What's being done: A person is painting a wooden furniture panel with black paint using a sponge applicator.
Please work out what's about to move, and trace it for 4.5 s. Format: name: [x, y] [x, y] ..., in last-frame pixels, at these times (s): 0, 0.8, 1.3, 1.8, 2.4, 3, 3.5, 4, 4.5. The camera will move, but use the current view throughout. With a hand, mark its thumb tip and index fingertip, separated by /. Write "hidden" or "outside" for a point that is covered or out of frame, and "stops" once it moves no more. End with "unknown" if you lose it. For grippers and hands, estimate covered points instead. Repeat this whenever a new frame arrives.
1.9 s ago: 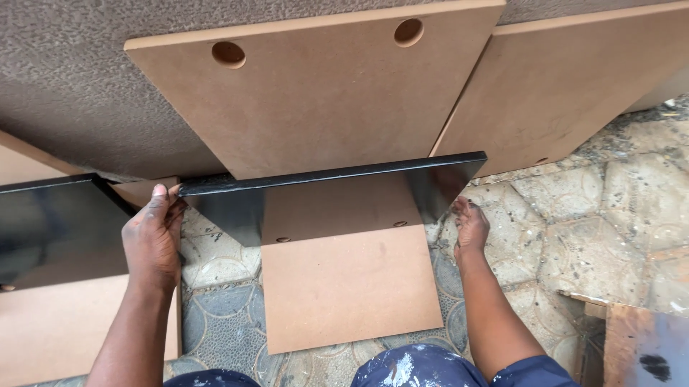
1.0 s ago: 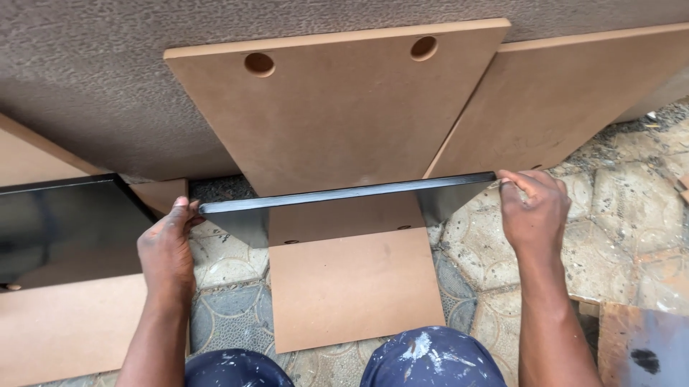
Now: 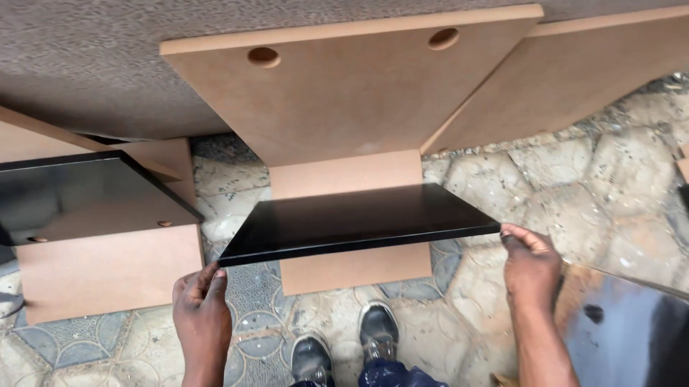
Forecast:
glossy black painted panel: [353, 223] [370, 226] [368, 228] [359, 227] [358, 224] [363, 159] [352, 146] [332, 139] [324, 130]
left hand: [217, 274]/[221, 269] [263, 330]/[243, 295] [265, 328]/[241, 293] [259, 328]/[236, 290] [249, 317]/[229, 277] [224, 205]/[220, 176] [214, 178]/[211, 154] [204, 196]/[199, 160] [203, 188]/[195, 156]
right hand: [509, 237]/[503, 229] [499, 282]/[500, 263] [502, 280]/[502, 260] [501, 276]/[500, 255] [503, 266]/[506, 240] [519, 160]/[502, 139] [508, 142]/[488, 125] [507, 148]/[487, 123] [492, 137]/[481, 114]

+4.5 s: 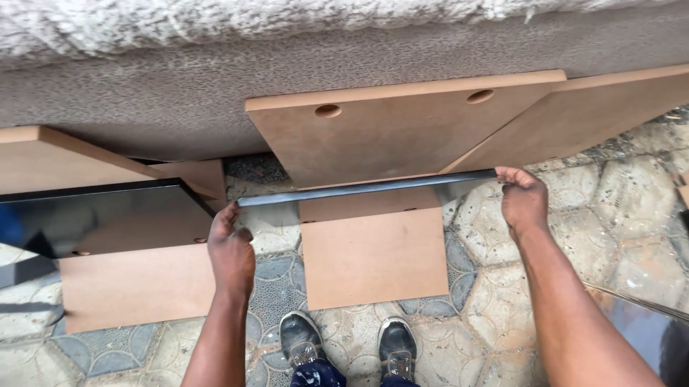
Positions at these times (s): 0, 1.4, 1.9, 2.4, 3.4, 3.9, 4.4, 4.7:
glossy black painted panel: [368, 198] [387, 223] stops
left hand: [247, 237]/[238, 205] [269, 253]/[270, 257] outside unknown
right hand: [508, 192]/[499, 171] [467, 239]/[477, 222] outside unknown

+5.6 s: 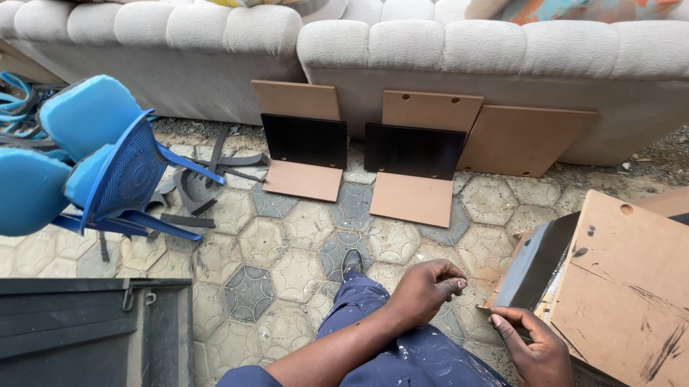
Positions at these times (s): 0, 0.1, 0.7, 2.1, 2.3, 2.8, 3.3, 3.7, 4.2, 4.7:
left hand: [462, 286]/[461, 287] [460, 285]/[462, 282] [454, 285]/[455, 276] [433, 210]/[439, 214] [455, 215]/[463, 223] [511, 218]/[543, 221] [639, 223]/[643, 221] [676, 224]/[678, 225] outside outside
right hand: [494, 326]/[492, 319] [495, 325]/[493, 318] [482, 309]/[480, 302] [489, 261]/[492, 256] [514, 281]/[518, 275] [620, 297]/[617, 294] outside outside outside outside

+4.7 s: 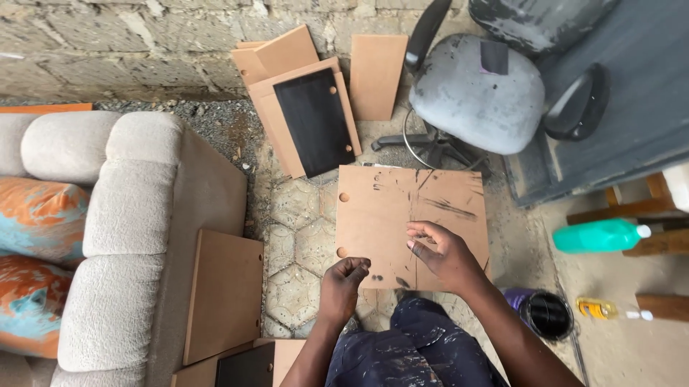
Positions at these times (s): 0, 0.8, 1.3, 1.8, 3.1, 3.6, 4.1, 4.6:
matte black panel with hinge holes: [314, 121] [314, 121] [314, 121] [308, 166] [296, 135] [311, 145] [422, 217] [418, 223]
left hand: [365, 269]/[369, 265] [362, 211]/[361, 217] [303, 167]/[302, 171] [290, 163]/[281, 152] [288, 139]/[290, 150] [290, 198]/[290, 188] [381, 246]/[382, 238] [373, 235]/[372, 233]
right hand: [412, 246]/[411, 228] [409, 197]/[402, 191] [316, 142]/[310, 131] [305, 159]/[303, 144] [294, 141]/[287, 115] [321, 194]/[315, 166] [400, 257]/[412, 219] [400, 263]/[401, 230]

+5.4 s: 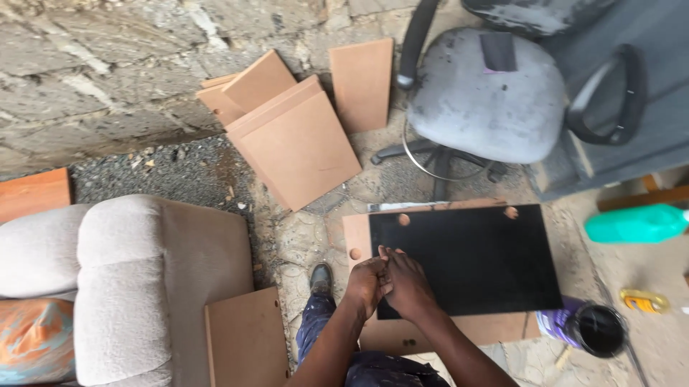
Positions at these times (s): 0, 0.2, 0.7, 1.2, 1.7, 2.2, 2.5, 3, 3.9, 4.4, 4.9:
unpainted MDF panel with hinge holes: [301, 151] [301, 151] [301, 151] [307, 122] [312, 121] [333, 127] [316, 161] [286, 247] [280, 303] [307, 296] [312, 303]
left hand: [382, 258]/[387, 262] [368, 247]/[371, 245] [311, 167]/[302, 157] [296, 153]/[287, 136] [294, 153]/[292, 139] [320, 183]/[321, 177] [321, 213]/[321, 202] [309, 299]/[302, 282] [330, 350]/[311, 337] [350, 359]/[334, 357] [352, 359]/[343, 357]
right hand: [389, 284]/[382, 252] [386, 264]/[376, 233] [316, 160]/[310, 140] [311, 159]/[308, 139] [313, 162]/[313, 142] [313, 158]/[327, 161] [322, 196]/[320, 199] [303, 282]/[299, 283] [321, 316]/[323, 309] [340, 312]/[342, 308] [355, 324]/[357, 315]

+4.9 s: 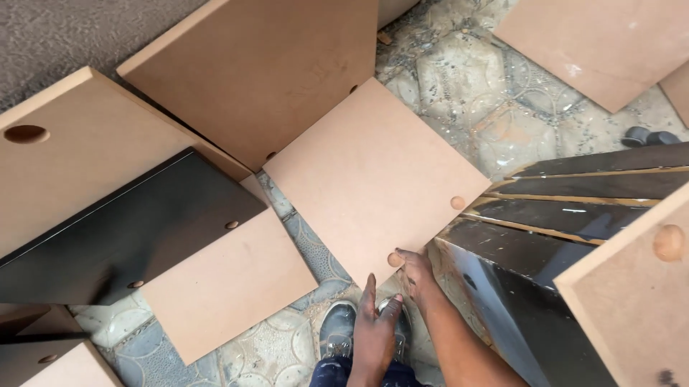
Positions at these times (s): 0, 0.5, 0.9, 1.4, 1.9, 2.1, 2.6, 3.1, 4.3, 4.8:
unpainted MDF panel with hinge holes: [375, 181] [405, 174] [405, 174] [405, 174] [405, 174] [405, 174] [405, 174] hidden hidden hidden
paint-stained MDF board: [641, 301] [641, 301] [653, 270] [643, 272] [661, 379] outside outside outside hidden hidden
left hand: [398, 305]/[371, 285] [462, 291]/[464, 251] [572, 269]/[519, 253] [560, 289]/[519, 293] [551, 360]/[521, 380] outside outside outside outside outside
right hand: [400, 255]/[407, 246] [490, 322]/[481, 281] [586, 246]/[577, 212] [553, 261]/[544, 234] [548, 342]/[543, 295] outside outside outside outside outside

